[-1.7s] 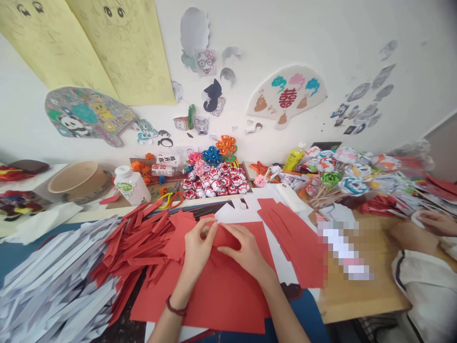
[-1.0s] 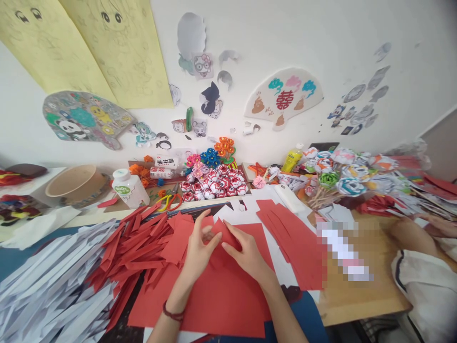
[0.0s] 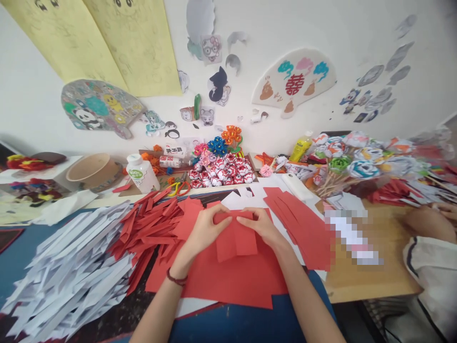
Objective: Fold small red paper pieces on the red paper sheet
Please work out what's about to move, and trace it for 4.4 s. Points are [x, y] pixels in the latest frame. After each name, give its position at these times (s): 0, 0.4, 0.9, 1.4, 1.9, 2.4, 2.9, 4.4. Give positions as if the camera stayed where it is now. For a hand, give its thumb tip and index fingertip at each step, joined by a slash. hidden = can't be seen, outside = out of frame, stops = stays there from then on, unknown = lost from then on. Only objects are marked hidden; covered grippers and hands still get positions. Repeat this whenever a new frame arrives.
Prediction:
small red paper piece: [227, 237] [220, 235] [217, 240] [221, 231] [223, 230] [221, 223] [218, 209] [207, 202]
small red paper rectangle: [246, 235] [239, 234] [237, 241] [239, 230] [241, 227] [241, 220] [236, 210] [220, 227]
left hand: [231, 216]/[233, 214] [226, 212]/[229, 215] [227, 216]/[229, 221] [225, 215]/[222, 214] [221, 211]/[219, 213] [218, 209]/[216, 209] [216, 209]/[215, 210] [204, 204]/[203, 204]
right hand: [239, 216]/[239, 219] [230, 213]/[230, 218] [229, 217]/[229, 224] [233, 216]/[232, 219] [235, 214]/[230, 213] [239, 208]/[235, 209] [236, 213]/[236, 215] [222, 249]/[218, 213]

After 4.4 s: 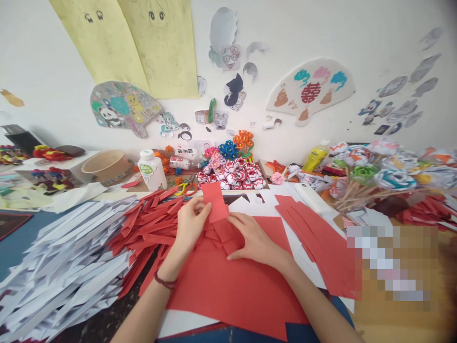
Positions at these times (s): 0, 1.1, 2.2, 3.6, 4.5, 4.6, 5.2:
small red paper piece: [215, 202] [234, 227] [232, 234] [226, 242] [230, 244] [231, 244] [226, 236]
left hand: [212, 204]/[211, 204] [234, 218]/[223, 224] [230, 216]/[226, 222] [233, 220]/[234, 222] [235, 221]/[236, 224] [236, 221]/[236, 224] [227, 213]/[226, 215]
right hand: [227, 257]/[226, 216] [239, 222]/[241, 227] [244, 218]/[241, 219] [241, 224]/[241, 226] [244, 224]/[243, 226] [244, 224]/[244, 226] [256, 212]/[255, 215]

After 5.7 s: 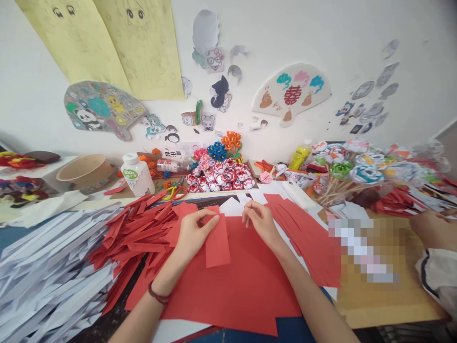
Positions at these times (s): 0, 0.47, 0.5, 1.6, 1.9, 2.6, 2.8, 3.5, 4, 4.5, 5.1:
small red paper piece: [217, 240] [217, 241] [217, 241] [228, 234] [218, 228] [223, 220] [221, 224] [221, 217] [221, 214] [225, 225] [244, 252]
left hand: [218, 217]/[218, 219] [218, 217]/[218, 219] [218, 217]/[218, 219] [223, 218]/[222, 214] [211, 215]/[211, 210] [217, 223]/[224, 214] [218, 221]/[221, 211] [213, 210]/[220, 210] [211, 211]/[212, 208] [217, 220]/[214, 220] [235, 258]/[239, 256]
right hand: [246, 210]/[246, 216] [244, 210]/[244, 219] [243, 211]/[243, 219] [226, 227]/[225, 212] [220, 223]/[220, 223] [226, 214]/[221, 212] [225, 218]/[220, 209] [232, 212]/[231, 214] [232, 213]/[234, 217] [236, 225]/[242, 229] [256, 253]/[254, 235]

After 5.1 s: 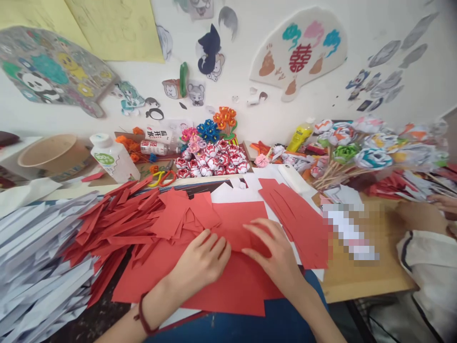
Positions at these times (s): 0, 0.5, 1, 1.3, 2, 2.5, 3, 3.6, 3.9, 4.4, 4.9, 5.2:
small red paper piece: [234, 242] [235, 246] [233, 245] [238, 243] [237, 244] [237, 245] [229, 247] [229, 255] [234, 253] [240, 246] [237, 247] [233, 250]
left hand: [225, 249]/[230, 246] [218, 253]/[227, 244] [226, 273]/[236, 252] [227, 272]/[236, 250] [226, 271]/[236, 248] [227, 271]/[237, 250] [210, 277]/[222, 255] [218, 276]/[225, 253] [217, 273]/[224, 252] [223, 259]/[231, 249] [232, 261]/[233, 253] [227, 256]/[230, 257]
right hand: [247, 244]/[246, 225] [252, 249]/[245, 252] [248, 239]/[243, 238] [253, 260]/[243, 241] [253, 265]/[240, 244] [254, 265]/[240, 246] [251, 264]/[238, 250] [250, 265]/[235, 251] [269, 262]/[248, 250] [275, 256]/[264, 241] [236, 254]/[230, 243] [237, 242]/[234, 247]

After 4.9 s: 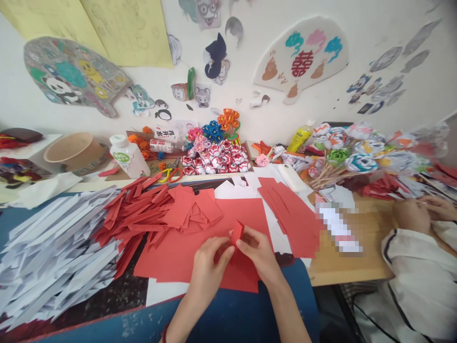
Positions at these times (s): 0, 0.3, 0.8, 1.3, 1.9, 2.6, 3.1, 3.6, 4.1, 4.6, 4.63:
small red paper piece: [236, 235] [233, 238] [233, 246] [233, 243] [233, 245] [232, 246] [232, 245] [232, 246] [231, 249] [233, 244] [233, 244]
left hand: [232, 246]/[233, 241] [228, 243]/[231, 244] [226, 231]/[226, 235] [224, 232]/[229, 226] [219, 238]/[227, 225] [219, 238]/[228, 225] [219, 239]/[228, 224] [211, 242]/[228, 224] [209, 246]/[229, 225] [221, 240]/[236, 227] [222, 240]/[237, 228]
right hand: [236, 240]/[231, 232] [237, 231]/[234, 235] [238, 229]/[237, 237] [241, 227]/[236, 223] [240, 231]/[231, 223] [243, 234]/[230, 224] [247, 237]/[231, 223] [251, 239]/[232, 225] [248, 232]/[241, 230] [237, 231]/[236, 227] [238, 231]/[236, 225]

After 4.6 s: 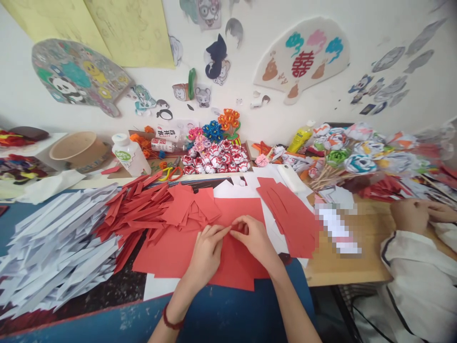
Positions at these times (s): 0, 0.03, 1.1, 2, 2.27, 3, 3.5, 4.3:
left hand: [218, 238]/[233, 226] [219, 238]/[234, 226] [228, 224]/[238, 218] [227, 230]/[232, 222] [227, 231]/[233, 224] [226, 236]/[232, 225] [224, 239]/[232, 224] [214, 245]/[227, 228]
right hand: [234, 229]/[233, 226] [235, 230]/[233, 223] [236, 226]/[235, 224] [243, 228]/[238, 224] [243, 230]/[237, 226] [241, 231]/[233, 227] [242, 232]/[232, 226] [249, 236]/[234, 227]

